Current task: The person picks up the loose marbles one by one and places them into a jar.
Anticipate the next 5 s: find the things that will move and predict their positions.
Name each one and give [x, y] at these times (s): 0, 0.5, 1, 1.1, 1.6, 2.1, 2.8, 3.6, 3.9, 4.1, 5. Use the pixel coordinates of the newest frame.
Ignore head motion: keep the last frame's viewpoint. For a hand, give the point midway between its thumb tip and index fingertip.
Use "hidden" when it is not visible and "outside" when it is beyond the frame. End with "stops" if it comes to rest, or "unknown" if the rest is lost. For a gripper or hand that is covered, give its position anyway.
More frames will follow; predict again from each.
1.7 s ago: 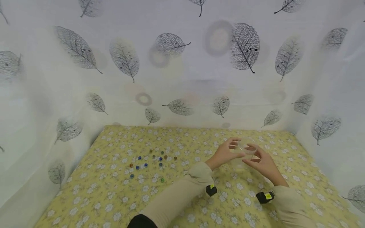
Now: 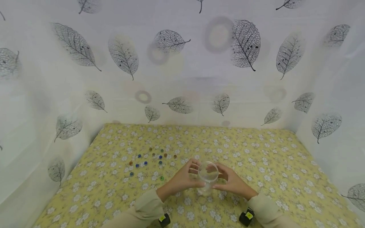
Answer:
teal-blue marble: [160, 163] [160, 163] [160, 163] [160, 163] [160, 163] [160, 163] [160, 163] [160, 163] [160, 163] [159, 160] [177, 159]
left hand: [203, 175] [203, 176] [201, 174] [201, 173] [177, 155] [164, 155] [162, 164] [161, 166] [161, 165] [161, 163] [179, 160]

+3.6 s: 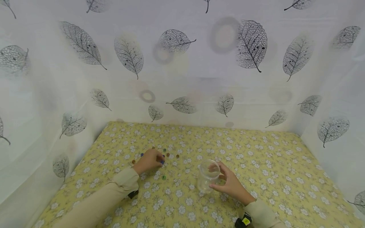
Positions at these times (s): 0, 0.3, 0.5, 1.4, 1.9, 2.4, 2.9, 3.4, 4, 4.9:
teal-blue marble: [163, 163] [163, 163] [162, 160] [180, 159] [195, 164] [201, 165] hidden hidden hidden hidden
left hand: [164, 165] [163, 165] [163, 162] [182, 160] [197, 165] [204, 167] [204, 167] [194, 165] [168, 168] [164, 177]

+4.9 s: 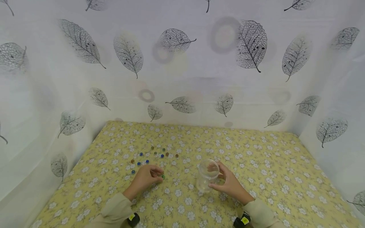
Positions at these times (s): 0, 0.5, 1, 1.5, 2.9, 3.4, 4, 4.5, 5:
green marble: [163, 177] [163, 177] [164, 178] [164, 177] [181, 163] [191, 163] [200, 165] [202, 165] hidden
left hand: [164, 177] [164, 179] [165, 180] [166, 179] [183, 165] [193, 164] [201, 165] stops

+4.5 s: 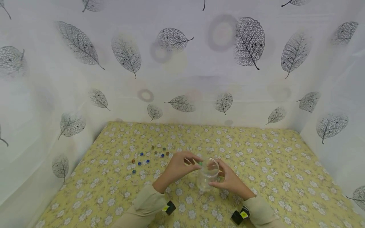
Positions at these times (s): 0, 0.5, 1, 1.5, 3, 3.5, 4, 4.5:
left hand: [203, 164] [202, 165] [200, 164] [191, 161] [142, 146] [136, 152] [135, 161] [135, 163]

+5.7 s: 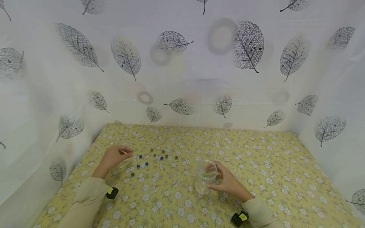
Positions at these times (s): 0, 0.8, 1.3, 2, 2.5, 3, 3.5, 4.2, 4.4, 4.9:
amber marble: [132, 153] [163, 153] [186, 163] [201, 168] [202, 168] hidden hidden hidden hidden hidden
left hand: [132, 154] [163, 155] [188, 165] [202, 170] [203, 171] unknown

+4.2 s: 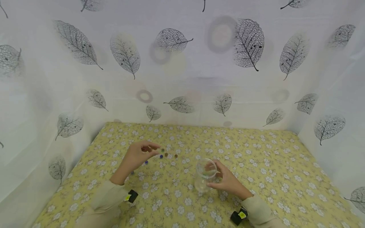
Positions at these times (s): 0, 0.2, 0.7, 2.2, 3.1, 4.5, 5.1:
blue marble: [140, 155] [140, 155] [140, 155] [140, 154] [139, 154] [152, 147] [173, 154]
left hand: [158, 151] [150, 149] [142, 151] [141, 156] [139, 157] [152, 148] [174, 155]

